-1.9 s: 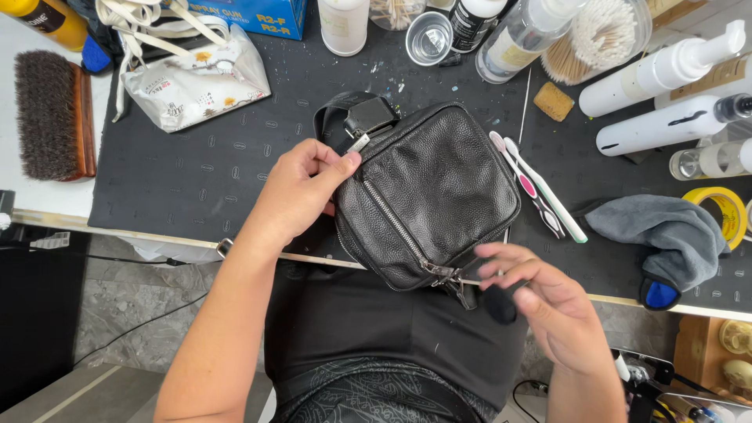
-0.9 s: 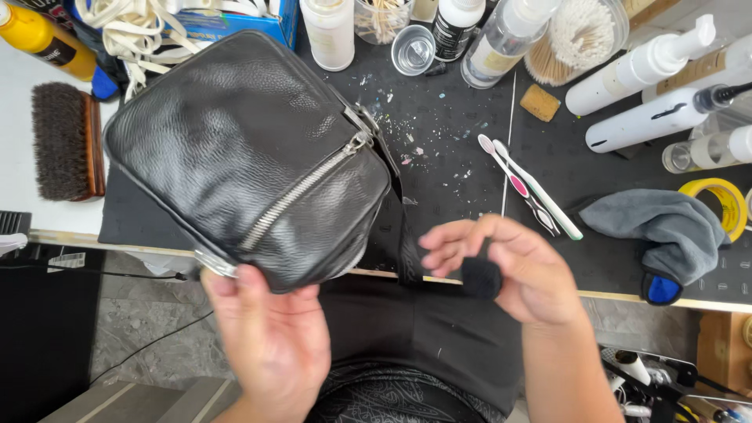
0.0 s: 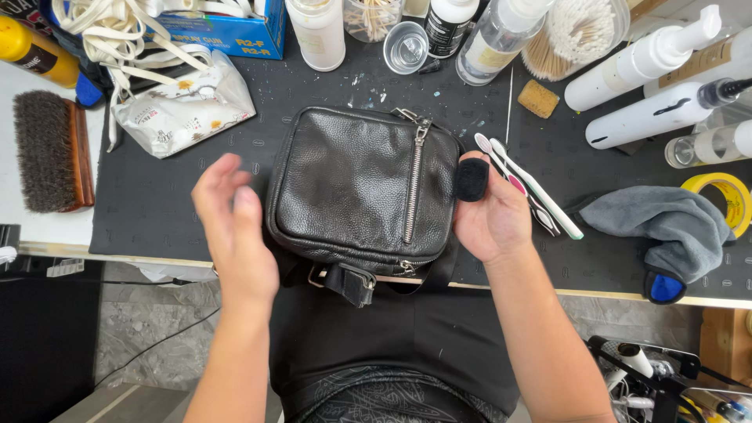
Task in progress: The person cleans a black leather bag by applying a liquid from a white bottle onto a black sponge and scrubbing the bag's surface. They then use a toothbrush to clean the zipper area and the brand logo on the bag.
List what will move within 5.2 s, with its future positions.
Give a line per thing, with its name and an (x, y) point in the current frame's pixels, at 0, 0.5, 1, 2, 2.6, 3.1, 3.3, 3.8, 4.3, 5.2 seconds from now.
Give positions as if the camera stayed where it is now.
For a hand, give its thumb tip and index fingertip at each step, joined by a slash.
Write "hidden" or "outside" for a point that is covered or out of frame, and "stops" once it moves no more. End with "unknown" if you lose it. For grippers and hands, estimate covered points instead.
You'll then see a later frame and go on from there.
black leather bag: (362, 188) (343, 151) (352, 167) (361, 162) stops
black sponge applicator: (472, 180) (474, 178) (460, 186) (496, 255) (468, 252) (472, 241) (472, 239) stops
white squeeze bottle with black nozzle: (650, 116) (650, 116) (650, 116) (650, 116) (671, 133) (657, 220) (664, 222) (666, 224) (664, 219) (659, 214)
left hand: (246, 190)/(226, 158) (178, 178)/(207, 118) (231, 179)/(240, 141) (481, 268)/(485, 244) (469, 266)/(441, 258) (476, 254)/(456, 249) stops
right hand: (490, 162)/(470, 162) (484, 153)/(470, 166) (474, 161)/(454, 175) (511, 267)/(530, 236) (653, 137)/(714, 121) (639, 223)/(620, 221) (620, 231)/(603, 226) (612, 237)/(591, 229) (607, 240)/(590, 227) (602, 233)/(590, 219)

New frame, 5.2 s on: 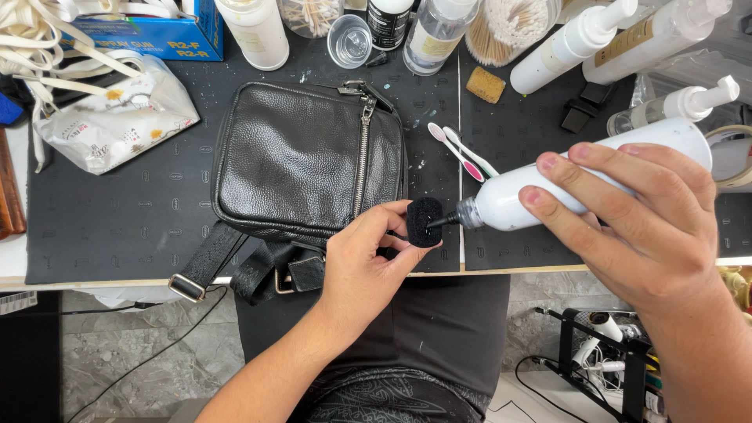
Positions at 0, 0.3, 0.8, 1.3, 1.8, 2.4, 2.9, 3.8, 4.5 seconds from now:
black leather bag: (309, 162) (309, 162) (309, 162) (309, 162) (309, 162) (309, 162) (306, 164) (311, 176) (333, 155)
black sponge applicator: (424, 222) (425, 226) (426, 235) (423, 253) (424, 258) (390, 198) (410, 168) (434, 183) (400, 196)
white squeeze bottle with black nozzle: (582, 176) (586, 170) (547, 168) (572, 113) (556, 111) stops
left hand: (431, 238)/(408, 233) (431, 239)/(414, 229) (427, 243)/(409, 237) (427, 266)/(400, 262) (430, 267)/(395, 242) (393, 302)/(389, 287) (375, 264)/(376, 231) (321, 266)/(299, 222) (367, 236)/(362, 213)
right hand: (541, 203)/(527, 191) (552, 185)/(533, 178) (528, 178)/(551, 153) (556, 127)/(605, 97) (485, 225)/(491, 209) (407, 202)/(404, 191) (427, 169)/(431, 155) (446, 194)/(449, 171) (419, 197)/(417, 186)

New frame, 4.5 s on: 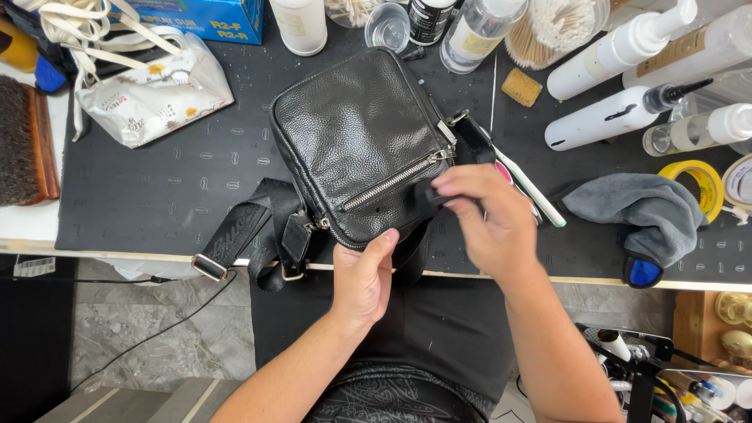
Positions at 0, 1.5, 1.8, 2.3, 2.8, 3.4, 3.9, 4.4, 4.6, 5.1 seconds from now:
black sponge applicator: (430, 195) (370, 227) (383, 228) (392, 153) (376, 228) (405, 215) (381, 229) (433, 199) (459, 182) (374, 238)
left hand: (391, 232)/(388, 208) (342, 233)/(364, 216) (341, 233)/(362, 213) (307, 226)/(374, 194) (337, 219)/(378, 198) (342, 226)/(379, 202) (330, 220)/(387, 201) (336, 229)/(390, 195) (329, 244)/(387, 205) (301, 224)/(377, 196)
right hand: (449, 197)/(450, 187) (387, 235)/(380, 213) (388, 236)/(392, 214) (409, 153)/(403, 137) (378, 233)/(385, 212) (398, 219)/(405, 203) (390, 230)/(398, 214) (437, 194)/(442, 183) (456, 181)/(462, 173) (395, 246)/(383, 224)

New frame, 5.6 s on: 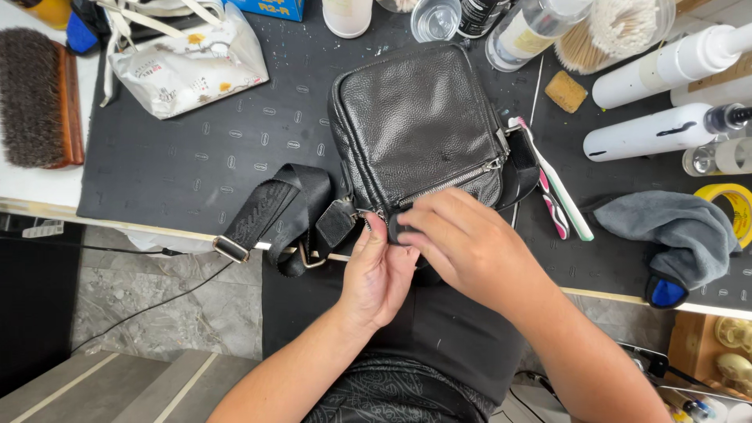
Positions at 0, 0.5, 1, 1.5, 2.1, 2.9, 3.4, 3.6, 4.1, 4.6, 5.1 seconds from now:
black sponge applicator: (398, 227) (396, 223) (397, 180) (454, 171) (468, 196) (471, 196) (436, 201) (428, 149) (444, 139) (489, 200) (439, 233)
left hand: (368, 215)/(402, 204) (375, 217)/(401, 205) (371, 216)/(408, 197) (364, 211)/(407, 189) (363, 210)/(422, 192) (369, 209)/(430, 192) (369, 215)/(425, 201) (357, 212)/(418, 185) (336, 212)/(422, 184) (368, 229)/(430, 195) (341, 223)/(441, 196)
right hand: (407, 241)/(407, 216) (402, 237)/(406, 211) (425, 172)/(410, 160) (471, 179)/(464, 161) (473, 202)/(477, 188) (471, 193)/(477, 186) (439, 203)/(445, 191) (435, 149)/(437, 133) (431, 148)/(439, 137) (490, 200)/(498, 193) (447, 231)/(458, 219)

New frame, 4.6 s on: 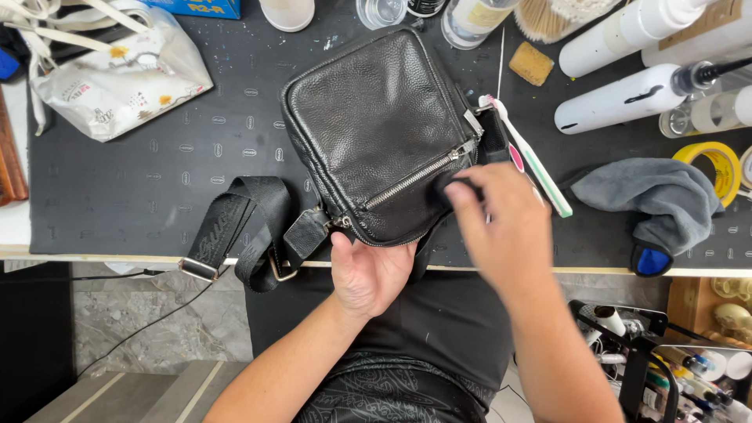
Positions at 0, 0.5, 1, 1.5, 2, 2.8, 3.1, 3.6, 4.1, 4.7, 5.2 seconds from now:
black leather bag: (378, 136) (380, 136) (371, 135) (376, 141) (380, 146) (344, 146) (360, 143) (356, 142) (361, 144) stops
black sponge applicator: (452, 188) (401, 230) (358, 238) (372, 227) (441, 197) (491, 202) (460, 213) (423, 208) (445, 195) (409, 218) (405, 210)
left hand: (330, 234)/(395, 189) (303, 230)/(404, 189) (328, 224)/(363, 215) (331, 221)/(374, 207) (333, 225)/(375, 206) (326, 256)/(351, 201) (396, 240)/(397, 217) (392, 239)/(391, 215) (391, 241)/(395, 217) (390, 244)/(394, 220) (399, 241)/(401, 216)
right hand: (453, 188)/(460, 179) (410, 227)/(419, 214) (363, 248)/(366, 227) (394, 235)/(384, 215) (436, 201)/(440, 187) (504, 197)/(504, 187) (468, 210)/(475, 200) (422, 203)/(432, 194) (442, 197)/(453, 186) (417, 230)/(412, 218) (411, 218)/(418, 200)

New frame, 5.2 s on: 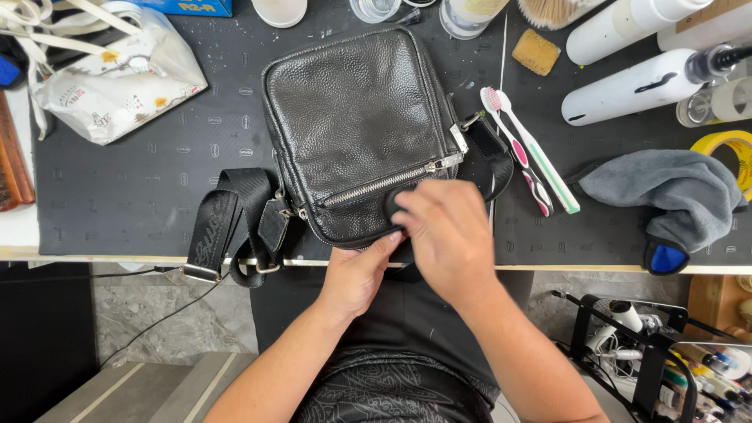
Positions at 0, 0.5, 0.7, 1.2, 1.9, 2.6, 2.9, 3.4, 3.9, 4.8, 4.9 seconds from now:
black leather bag: (360, 136) (290, 155) (315, 160) (361, 174) (358, 174) (372, 196) (366, 196) (366, 195) (379, 189) (341, 244) (332, 242)
black sponge applicator: (397, 206) (511, 219) (534, 223) (403, 216) (331, 295) (460, 215) (401, 205) (376, 167) (343, 217) (448, 260) (451, 267)
left hand: (395, 237)/(397, 211) (225, 199)/(267, 165) (228, 189)/(274, 171) (312, 156)/(336, 156) (314, 152)/(338, 163) (347, 128)/(362, 133) (348, 132)/(363, 135) (353, 139)/(367, 139) (354, 139)/(368, 139) (307, 195)/(329, 186) (303, 203)/(326, 191)
right hand: (404, 213)/(410, 196) (544, 215)/(526, 208) (568, 225)/(547, 214) (430, 220)/(418, 204) (384, 308)/(352, 301) (464, 217)/(481, 205) (406, 219)/(408, 201) (381, 178)/(384, 157) (351, 230)/(351, 212) (465, 249)/(451, 246) (463, 249)/(452, 249)

